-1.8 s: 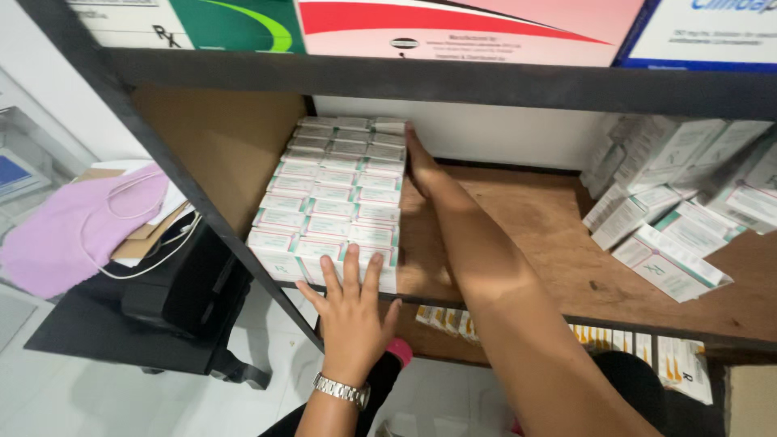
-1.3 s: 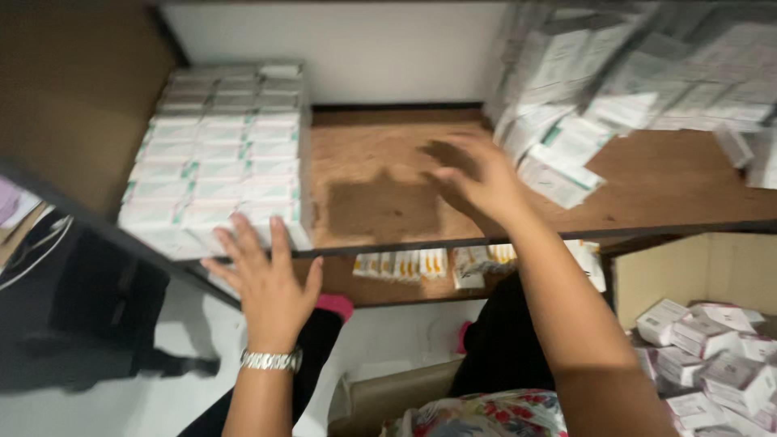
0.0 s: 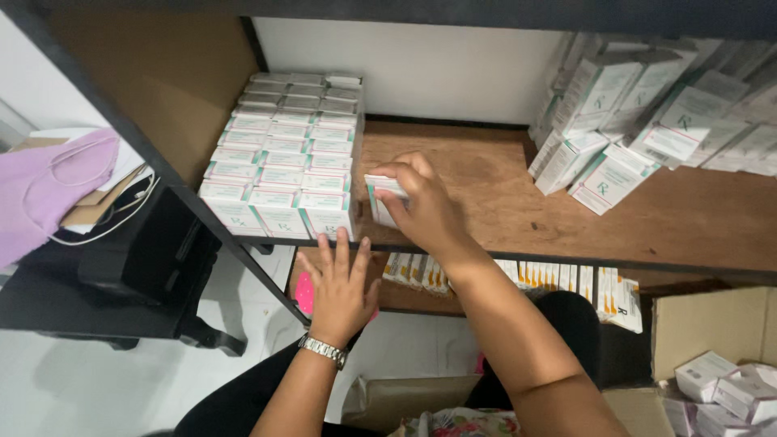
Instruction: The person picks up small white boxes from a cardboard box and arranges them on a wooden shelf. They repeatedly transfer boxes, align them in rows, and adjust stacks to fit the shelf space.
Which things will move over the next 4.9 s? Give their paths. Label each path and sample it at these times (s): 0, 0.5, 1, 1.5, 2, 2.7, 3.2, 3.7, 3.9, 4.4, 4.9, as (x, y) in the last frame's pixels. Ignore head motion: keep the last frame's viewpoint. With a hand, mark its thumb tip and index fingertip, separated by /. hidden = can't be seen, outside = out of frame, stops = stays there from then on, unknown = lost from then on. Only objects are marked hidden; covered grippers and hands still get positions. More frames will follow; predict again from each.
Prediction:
white and teal medicine box: (612, 180) (612, 180) (612, 180) (612, 180) (612, 180) (515, 160) (364, 176) (377, 173) (377, 173) (377, 173) hidden
white and teal medicine box: hidden hidden hidden hidden hidden (623, 176) (623, 176) (623, 176) (621, 174) (487, 164) (373, 157)
left hand: (378, 281)/(365, 236) (399, 257)/(364, 215) (408, 227)/(366, 185) (410, 264)/(356, 231) (397, 254)/(352, 214) (370, 221)/(370, 192) (352, 217)/(370, 189) (399, 213)/(389, 174) (395, 214)/(390, 175) (396, 219)/(389, 171) (393, 220)/(384, 167)
right hand: (379, 190)/(378, 169) (415, 183)/(410, 186) (392, 186)/(397, 179) (386, 182)/(384, 180) (544, 173)/(583, 160) (530, 163)/(555, 149) (388, 167)/(371, 167) (523, 181)/(573, 159) (584, 190)/(648, 161) (489, 175)/(502, 160) (450, 165)/(461, 133)

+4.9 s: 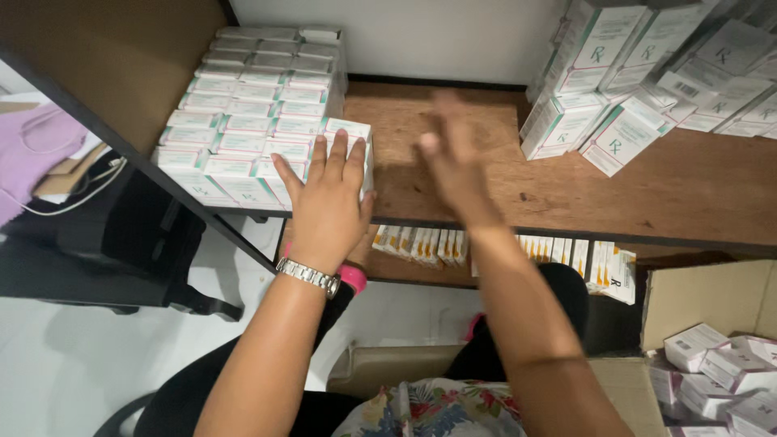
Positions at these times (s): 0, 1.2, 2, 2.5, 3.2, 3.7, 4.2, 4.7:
white and teal medicine box: (651, 114) (651, 114) (411, 82) (361, 95) stops
white and teal medicine box: (597, 49) (597, 49) (597, 49) (597, 49) (374, 69) (364, 81) stops
white and teal medicine box: (552, 127) (552, 127) (552, 127) (552, 127) (552, 127) (545, 124) (429, 66) (367, 66)
right hand: (434, 136)/(448, 101) (443, 105)/(459, 73) (417, 92)/(431, 63) (526, 81)/(542, 32) (383, 54)/(377, 22) (532, 87)/(526, 61) (430, 55)/(439, 38) (405, 76)/(410, 41)

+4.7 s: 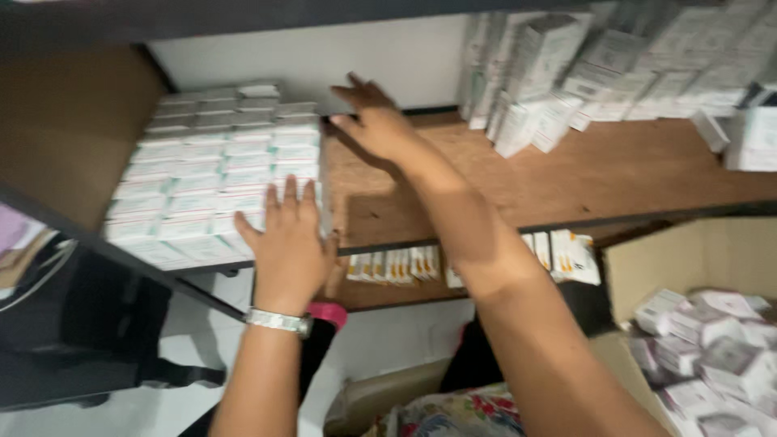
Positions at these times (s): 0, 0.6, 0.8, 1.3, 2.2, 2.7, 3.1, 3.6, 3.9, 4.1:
white and teal medicine box: (543, 57) (534, 86) (484, 101) (422, 170) (399, 186) (343, 109) (307, 107) stops
left hand: (330, 237)/(304, 184) (404, 227)/(396, 185) (416, 242)/(413, 209) (401, 267)/(399, 221) (410, 265)/(384, 204) (400, 265)/(395, 225) (399, 259)/(391, 223) (397, 254)/(400, 217) (398, 257)/(400, 215) (404, 260)/(400, 213)
right hand: (342, 121)/(340, 90) (514, 97)/(553, 56) (516, 90)/(537, 65) (416, 204)/(408, 169) (407, 183)/(409, 152) (352, 116)/(354, 103) (340, 120)/(330, 119) (428, 208)/(426, 175) (426, 201)/(423, 174) (439, 189)/(431, 171)

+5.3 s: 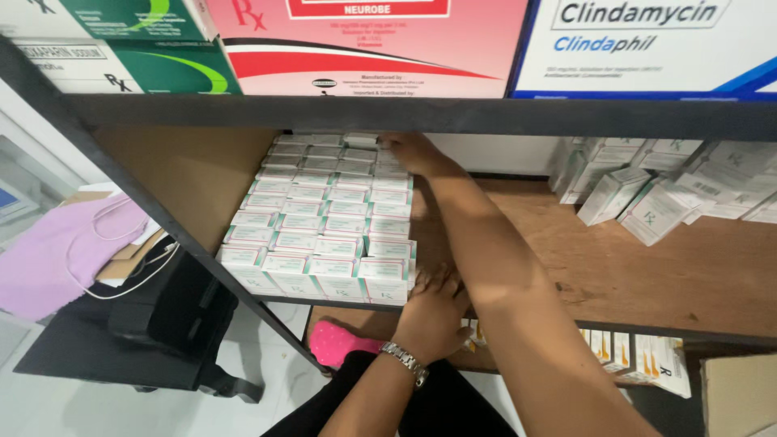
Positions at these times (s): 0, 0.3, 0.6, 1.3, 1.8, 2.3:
white and teal medicine box: (390, 144) (407, 154) stops
white and teal medicine box: (654, 212) (654, 212) (667, 214) (449, 282) (437, 286) (437, 286)
white and teal medicine box: (612, 195) (612, 195) (612, 195) (612, 195) (620, 200) (561, 218)
left hand: (464, 332)/(469, 284) (467, 334)/(477, 290) (476, 340)/(485, 290) (479, 358)/(483, 330) (474, 330)/(480, 308) (484, 324)/(477, 271)
right hand: (388, 145)/(385, 141) (444, 175)/(448, 146) (644, 239)/(687, 198) (467, 289)/(466, 258) (627, 228)/(626, 189) (563, 227)/(570, 194)

